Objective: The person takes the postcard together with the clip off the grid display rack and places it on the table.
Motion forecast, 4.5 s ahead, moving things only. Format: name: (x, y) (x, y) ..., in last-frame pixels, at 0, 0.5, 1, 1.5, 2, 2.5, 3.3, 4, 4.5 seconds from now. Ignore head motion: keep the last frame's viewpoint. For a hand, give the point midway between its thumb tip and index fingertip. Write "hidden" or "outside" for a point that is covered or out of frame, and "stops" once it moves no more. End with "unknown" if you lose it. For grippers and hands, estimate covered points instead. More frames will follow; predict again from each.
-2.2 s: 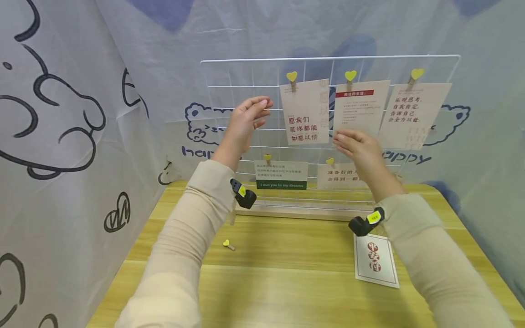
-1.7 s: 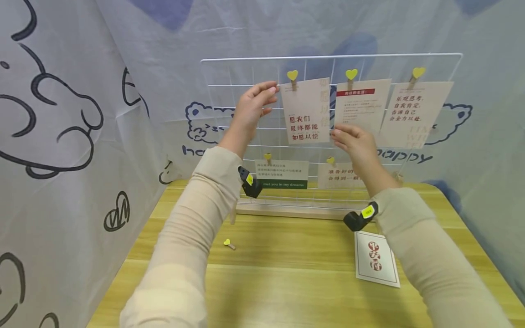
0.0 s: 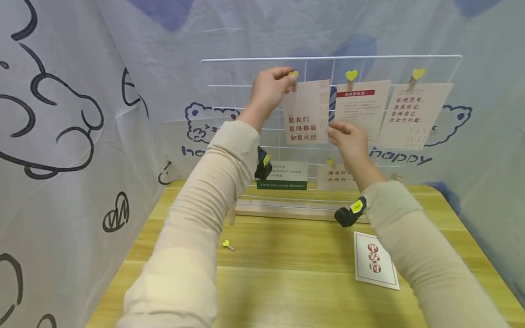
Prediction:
white postcard with large red characters: (307, 112) (305, 114) (305, 116) (303, 117) (303, 116) (305, 124) (311, 145) (317, 163) (320, 182)
yellow heart wooden clip: (294, 79) (295, 80) (295, 80) (295, 80) (293, 76) (288, 80) (274, 114) (267, 141) (261, 162)
left hand: (292, 77) (293, 78) (293, 78) (291, 78) (290, 73) (285, 78) (271, 110) (265, 139) (259, 158)
right hand: (323, 127) (319, 129) (317, 130) (316, 131) (317, 130) (317, 138) (322, 157) (329, 173) (332, 190)

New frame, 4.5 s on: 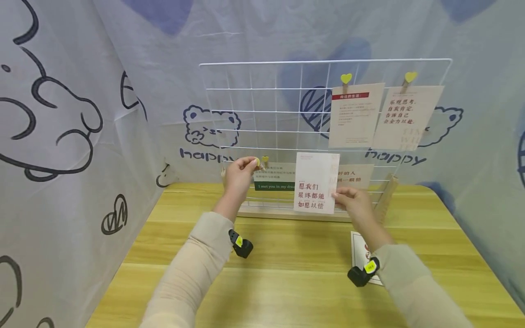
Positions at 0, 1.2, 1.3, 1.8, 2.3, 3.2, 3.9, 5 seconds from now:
white postcard with large red characters: (317, 183) (322, 219) (322, 221) (326, 234) (328, 242) (329, 248) (329, 252) (324, 253)
yellow heart wooden clip: (258, 164) (240, 211) (237, 215) (226, 230) (220, 241) (219, 251) stops
left hand: (256, 160) (239, 205) (237, 209) (225, 224) (220, 234) (218, 244) (219, 246) (213, 247)
right hand: (328, 192) (332, 225) (332, 227) (335, 237) (337, 243) (338, 245) stops

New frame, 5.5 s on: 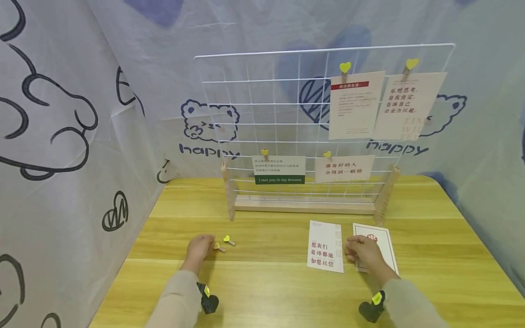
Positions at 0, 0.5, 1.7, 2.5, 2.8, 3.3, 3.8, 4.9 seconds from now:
left hand: (216, 234) (226, 224) (248, 192) (261, 159) (271, 148) (288, 130) (306, 112) (326, 80)
right hand: (341, 237) (338, 230) (336, 199) (339, 177) (341, 170) (347, 157) (360, 145) (370, 127)

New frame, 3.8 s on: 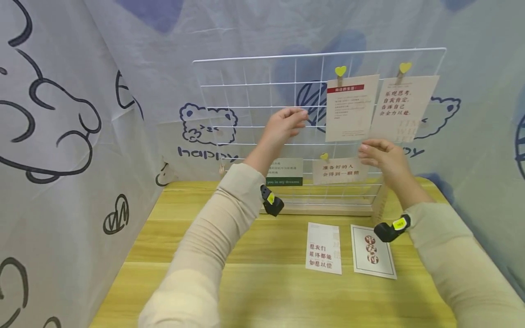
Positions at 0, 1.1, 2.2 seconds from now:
left hand: (303, 115) (322, 83) (337, 72)
right hand: (356, 147) (366, 129) (366, 125)

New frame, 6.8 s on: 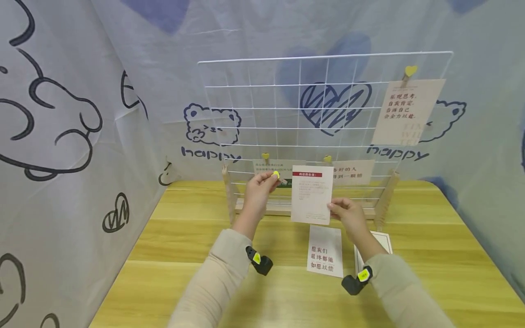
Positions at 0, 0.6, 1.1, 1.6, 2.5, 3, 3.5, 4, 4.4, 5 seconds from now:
white postcard with red header stripe: (312, 194) (305, 215) (298, 226) (294, 231) (288, 238) (289, 241) (291, 243) stops
yellow heart wooden clip: (278, 177) (258, 205) (240, 225) (222, 241) (204, 256) (202, 256) (203, 260) stops
left hand: (274, 175) (255, 201) (240, 219) (222, 235) (203, 251) (203, 252) (203, 255) (206, 256) (205, 257) (200, 254)
right hand: (324, 202) (315, 220) (309, 229) (305, 234) (299, 238) (300, 242) (301, 244) (302, 246) (305, 245) (307, 245)

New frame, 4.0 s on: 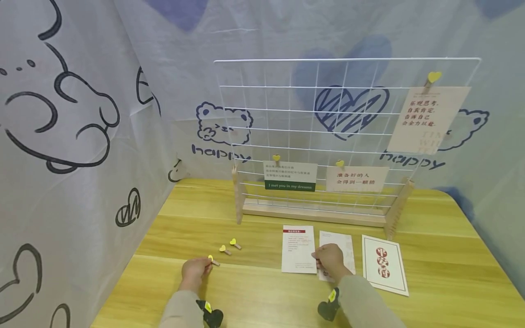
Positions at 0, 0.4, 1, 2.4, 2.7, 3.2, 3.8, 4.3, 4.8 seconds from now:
left hand: (212, 255) (211, 256) (207, 252) (241, 216) (254, 207) (278, 194) (305, 170) (330, 145) (356, 128)
right hand: (309, 250) (312, 249) (315, 250) (329, 222) (336, 219) (350, 207) (368, 190) (385, 179) (402, 167)

